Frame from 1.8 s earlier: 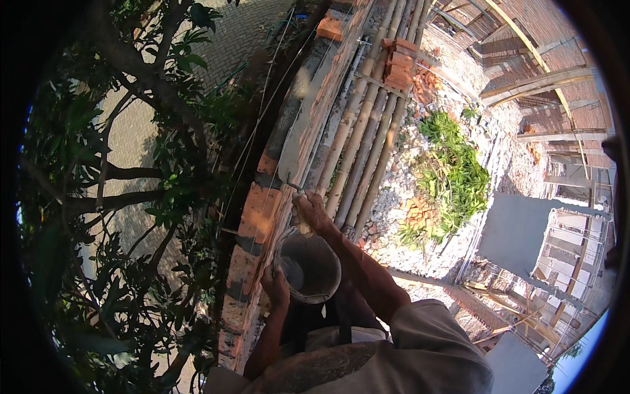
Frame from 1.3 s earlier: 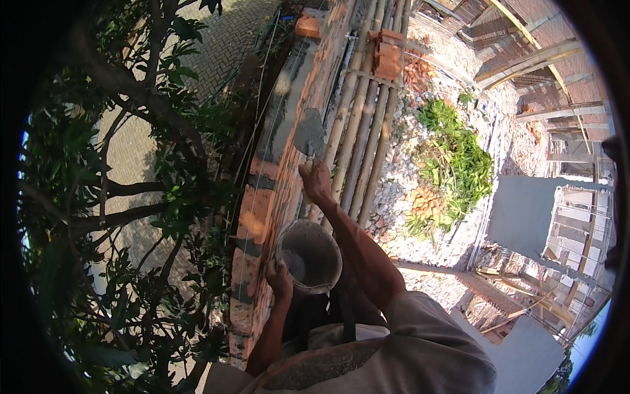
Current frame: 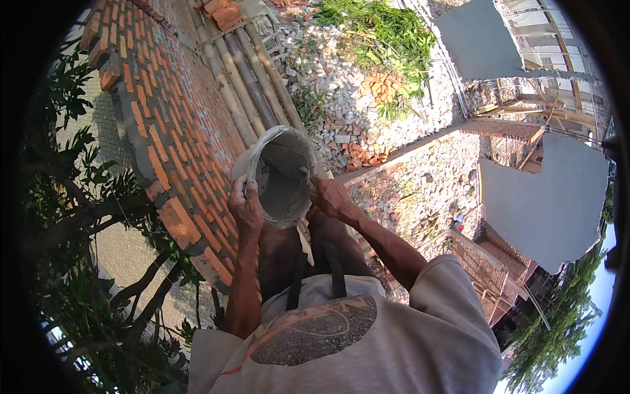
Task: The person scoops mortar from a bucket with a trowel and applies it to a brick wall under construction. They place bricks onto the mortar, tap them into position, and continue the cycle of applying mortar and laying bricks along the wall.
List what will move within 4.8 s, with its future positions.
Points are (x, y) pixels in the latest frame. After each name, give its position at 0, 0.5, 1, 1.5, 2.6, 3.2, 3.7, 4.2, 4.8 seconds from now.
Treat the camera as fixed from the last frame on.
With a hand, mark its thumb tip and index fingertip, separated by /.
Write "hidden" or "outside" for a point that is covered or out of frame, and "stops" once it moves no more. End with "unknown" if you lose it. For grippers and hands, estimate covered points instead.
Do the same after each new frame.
steel trowel with wooden handle: (295, 169) (313, 162) (362, 143) (435, 221) (360, 215) (361, 206) (363, 207) (367, 186) (323, 142)
empty gray mortar bucket: (279, 177) (313, 184) (323, 167) (430, 204) hidden hidden hidden hidden hidden
gray bucket full of mortar: hidden (355, 218) (355, 218) (355, 218) (355, 218) (355, 218) (353, 218) (366, 198) (331, 144)
left hand: (252, 179)/(249, 176) (284, 186)/(292, 189) (262, 171)/(260, 170) (251, 205)/(250, 211) (256, 121)/(256, 118) (250, 107)/(247, 109) (241, 109)/(236, 111) (242, 129)/(239, 129) (269, 183)/(267, 183)
right hand: (313, 193)/(316, 184) (301, 206)/(318, 200) (345, 171)/(350, 170) (418, 232)/(423, 236) (360, 228)/(361, 230) (357, 218)/(358, 218) (360, 220)/(364, 218) (367, 199)/(369, 200) (341, 159)/(345, 157)

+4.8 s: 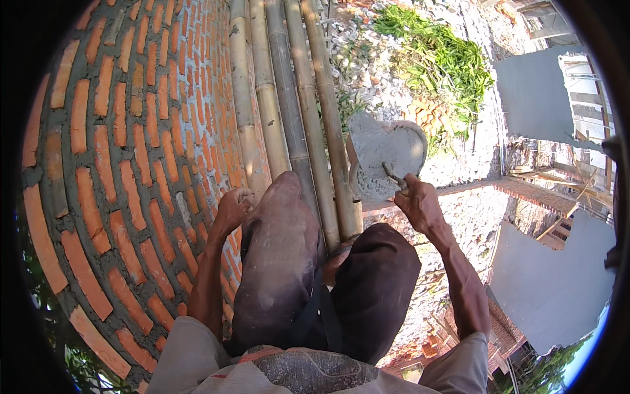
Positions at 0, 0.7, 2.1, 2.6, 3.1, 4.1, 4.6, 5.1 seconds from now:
steel trowel with wooden handle: (374, 150) (267, 77) (356, 142) (324, 153) (64, 204) (55, 239) hidden (27, 205)
gray bucket full of mortar: (390, 160) (301, 137) (314, 135) stops
left hand: (253, 196)/(251, 195) (256, 361)/(255, 357) (253, 376)/(263, 381) (246, 384)/(255, 383) (241, 383)/(252, 381) (221, 388)/(227, 382) (225, 374)/(235, 371) (235, 370)/(244, 368)
right hand: (400, 195)/(408, 193) (313, 97)/(317, 87) (366, 175)/(372, 169) (344, 186)/(357, 191) (77, 276)/(101, 281) (79, 307)/(89, 289) unknown

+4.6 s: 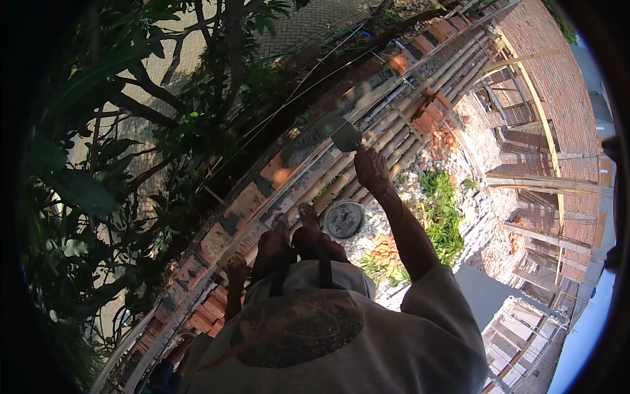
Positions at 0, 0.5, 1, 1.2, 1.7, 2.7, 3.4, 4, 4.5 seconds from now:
steel trowel with wooden handle: (345, 136) (310, 163) (362, 93) (323, 132) (344, 135) (332, 176) (239, 253) (254, 244) (252, 247)
left hand: (244, 261)/(245, 264) (250, 264)/(250, 266) (248, 270)/(250, 276) (253, 276)/(251, 277) (244, 275)/(246, 276) (276, 287)/(283, 291) (270, 305)/(276, 306) (241, 314)/(243, 332) (244, 315)/(239, 323)
right hand: (362, 161)/(364, 154) (330, 192)/(332, 186) (369, 116)/(368, 110) (340, 141)/(341, 138) (348, 151)/(349, 155) (353, 181)/(350, 176) (252, 249)/(249, 243) (266, 242)/(264, 238) (265, 246)/(262, 242)

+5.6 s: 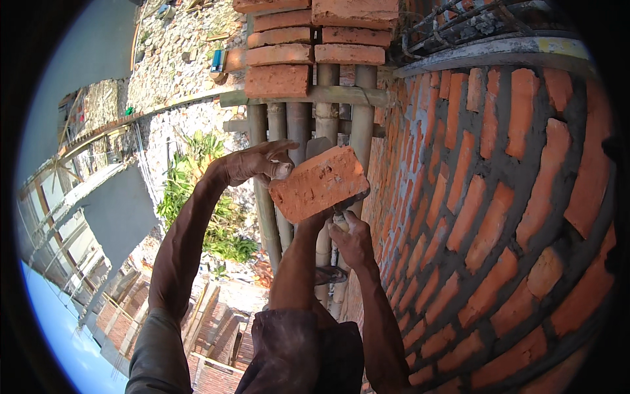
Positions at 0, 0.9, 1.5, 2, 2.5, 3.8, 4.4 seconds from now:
steel trowel with wooden handle: (329, 182) (336, 190) (351, 246) outside outside outside outside
red clay brick: (277, 81) (277, 81) (246, 138) (179, 383) outside outside outside
red clay brick: (319, 183) (336, 197) (349, 253) outside outside outside outside
left hand: (288, 173)/(294, 145) (282, 92)/(282, 71) (235, 146)/(245, 123) (151, 383)/(190, 362) outside outside outside
right hand: (331, 227)/(333, 219) (339, 240)/(344, 225) (344, 302)/(351, 287) outside outside outside outside

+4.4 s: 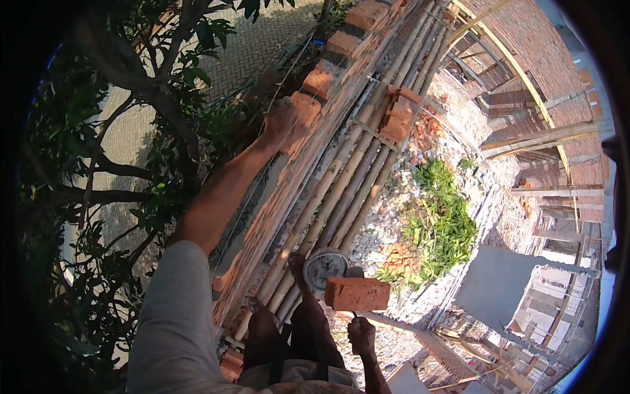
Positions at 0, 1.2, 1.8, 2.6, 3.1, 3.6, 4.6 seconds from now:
steel trowel with wooden handle: (354, 312) (333, 304) (339, 312) (322, 305) (312, 287) (321, 290) (225, 255)
red clay brick: (357, 293) (279, 216) (257, 179) stops
red clay brick: hidden (318, 287) (327, 295) (304, 290) (225, 245) (224, 239) (228, 237)
left hand: (306, 130)/(293, 117) (285, 238)/(260, 206) (264, 193)/(243, 166) (305, 304)/(298, 275) (241, 258)/(215, 236) (238, 248)/(214, 226) (225, 253)/(210, 239)
right hand: (351, 324)/(353, 326) (333, 319)/(337, 319) (340, 323)/(345, 328) (320, 320)/(330, 322) (320, 317)/(331, 318) (333, 319)/(337, 318) (254, 302)/(244, 274)

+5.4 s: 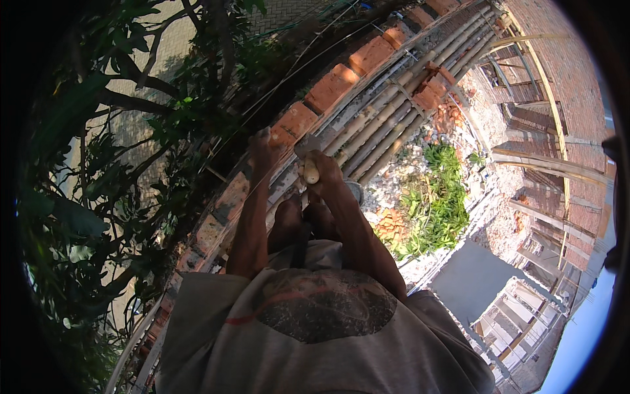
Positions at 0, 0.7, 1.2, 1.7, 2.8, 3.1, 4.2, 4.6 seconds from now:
steel trowel with wooden handle: (307, 150) (377, 155) (391, 72) (358, 99) (354, 206) (335, 208) (334, 205) (353, 199)
left hand: (281, 146)/(268, 127) (300, 127)/(289, 102) (321, 112)/(315, 90) (322, 111)/(315, 89) (239, 266)/(231, 258) (225, 280)/(219, 282) (218, 275)/(214, 278) (228, 256)/(228, 256)
right hand: (304, 160)/(304, 158) (365, 192)/(369, 188) (365, 89)/(370, 89) (330, 119)/(336, 119) (346, 229)/(350, 226) (330, 215)/(329, 218) (329, 211)/(326, 217) (343, 218)/(345, 220)

